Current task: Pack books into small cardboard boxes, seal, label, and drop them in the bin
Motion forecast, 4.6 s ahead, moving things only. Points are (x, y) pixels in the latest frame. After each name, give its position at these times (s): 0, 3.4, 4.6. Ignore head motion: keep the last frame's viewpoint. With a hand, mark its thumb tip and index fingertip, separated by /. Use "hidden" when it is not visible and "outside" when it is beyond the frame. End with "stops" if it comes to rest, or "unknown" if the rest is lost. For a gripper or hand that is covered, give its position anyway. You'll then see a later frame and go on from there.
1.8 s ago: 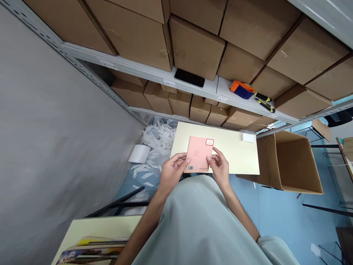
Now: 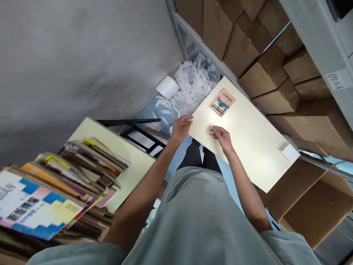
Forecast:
white foam wrap sheet: hidden (155, 92) (195, 135)
left hand: (192, 122)/(193, 117) (159, 98)/(163, 100) (189, 127)/(194, 121)

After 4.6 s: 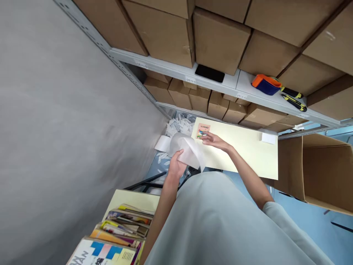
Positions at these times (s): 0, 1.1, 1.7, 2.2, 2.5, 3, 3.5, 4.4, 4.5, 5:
small pink book: (203, 131) (203, 131) (203, 131) (203, 131) (203, 131) (203, 131) (205, 130) (248, 154) stops
white foam wrap sheet: (188, 149) (214, 151) (220, 154) (226, 157) (222, 155) (229, 153) stops
left hand: (184, 149)/(186, 146) (233, 160)/(229, 163) (207, 150)/(207, 149) (209, 152)/(210, 149) (211, 151)/(211, 149) (203, 132)/(199, 129) (203, 131)/(202, 129) (249, 150)/(245, 152) (249, 152)/(246, 153) (245, 151)/(244, 152)
right hand: (201, 144)/(199, 133) (247, 154)/(246, 159) (256, 153)/(258, 159) (259, 156)/(261, 156) (242, 155)/(243, 152) (215, 142)/(213, 139) (205, 143)/(203, 141) (253, 154)/(250, 154) (254, 155)/(252, 155) (255, 155)/(254, 155)

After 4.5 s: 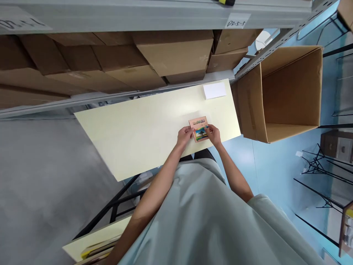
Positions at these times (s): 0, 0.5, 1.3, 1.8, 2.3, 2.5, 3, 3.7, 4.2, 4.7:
small pink book: (200, 129) (201, 125) (201, 125) (201, 125) (199, 125) (191, 127) (190, 128) (192, 128) (202, 126) (206, 126)
white foam wrap sheet: (185, 125) (185, 125) (188, 124) (190, 124) (195, 126) (200, 124) (200, 125) (196, 126) (203, 126) (206, 126)
left hand: (195, 128)/(193, 129) (194, 125)/(194, 125) (194, 125)/(194, 125) (196, 126)/(194, 125) (193, 126)/(192, 125) (185, 128)/(184, 127) (183, 129)/(183, 128) (185, 130)/(185, 129) (195, 126)/(194, 125) (199, 128)/(199, 125)
right hand: (204, 127)/(204, 127) (208, 124)/(207, 124) (212, 121)/(212, 121) (213, 121)/(211, 120) (213, 122)/(211, 121) (214, 122)/(212, 123) (211, 122)/(213, 127) (205, 125)/(206, 127) (211, 119)/(216, 125) (211, 123)/(212, 125)

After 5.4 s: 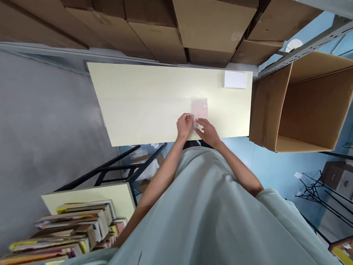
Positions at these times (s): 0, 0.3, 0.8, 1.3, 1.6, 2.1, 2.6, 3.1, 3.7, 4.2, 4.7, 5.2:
white foam wrap sheet: (199, 114) (197, 114) (197, 112) (209, 116) stops
black and yellow utility knife: hidden hidden outside outside outside outside (197, 112) (189, 109) (187, 110) (187, 116) (187, 126) (189, 138)
left hand: (193, 115)/(193, 117) (188, 115)/(190, 117) (188, 112)/(187, 107) (205, 25)/(208, 9) outside (203, 56)/(207, 49) (177, 105)/(180, 106) (181, 100)/(177, 103) (183, 100)/(178, 98) (184, 99)/(178, 96) unknown
right hand: (196, 128)/(193, 121) (196, 128)/(194, 121) (196, 127)/(195, 119) (220, 20)/(215, 0) outside outside (199, 118)/(201, 112) (190, 116)/(193, 108) (188, 116)/(190, 106) (190, 123)/(190, 114) (190, 133)/(191, 125) (192, 144)/(192, 136)

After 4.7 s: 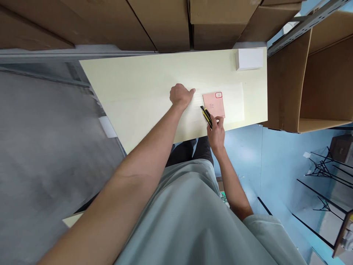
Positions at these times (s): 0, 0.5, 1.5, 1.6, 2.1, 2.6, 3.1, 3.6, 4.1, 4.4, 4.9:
small pink book: (213, 105) (213, 105) (213, 105) (213, 105) (213, 105) (213, 105) (213, 105) (213, 105) (224, 104) (225, 103) (224, 101)
black and yellow utility knife: (207, 117) (210, 129) (258, 98) (282, 63) hidden hidden hidden hidden hidden hidden hidden
right hand: (210, 125)/(209, 115) (213, 136)/(212, 128) (252, 109)/(253, 97) (268, 82)/(272, 67) outside (278, 33)/(271, 32) (238, 101)/(238, 102) (249, 99)/(246, 102) (254, 101)/(252, 102) (238, 103)/(236, 104) (217, 115)/(216, 116)

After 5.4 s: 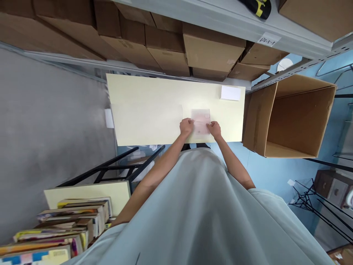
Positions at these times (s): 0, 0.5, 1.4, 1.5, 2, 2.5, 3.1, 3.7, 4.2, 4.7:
small pink book: (201, 123) (197, 123) (169, 120) (170, 120) (186, 143) (204, 145) (167, 135) outside (30, 94) (72, 88)
white foam wrap sheet: (201, 123) (198, 122) (179, 108) (179, 107) (191, 128) (199, 129) (175, 124) (85, 115) (82, 99) (104, 92)
right hand: (207, 124)/(209, 123) (201, 122)/(201, 120) (181, 123)/(185, 110) (185, 121)/(186, 111) (203, 126)/(198, 122) (215, 121)/(210, 121) (202, 119)/(195, 112) (105, 105)/(119, 99) (99, 96)/(111, 95) (115, 90)/(122, 89)

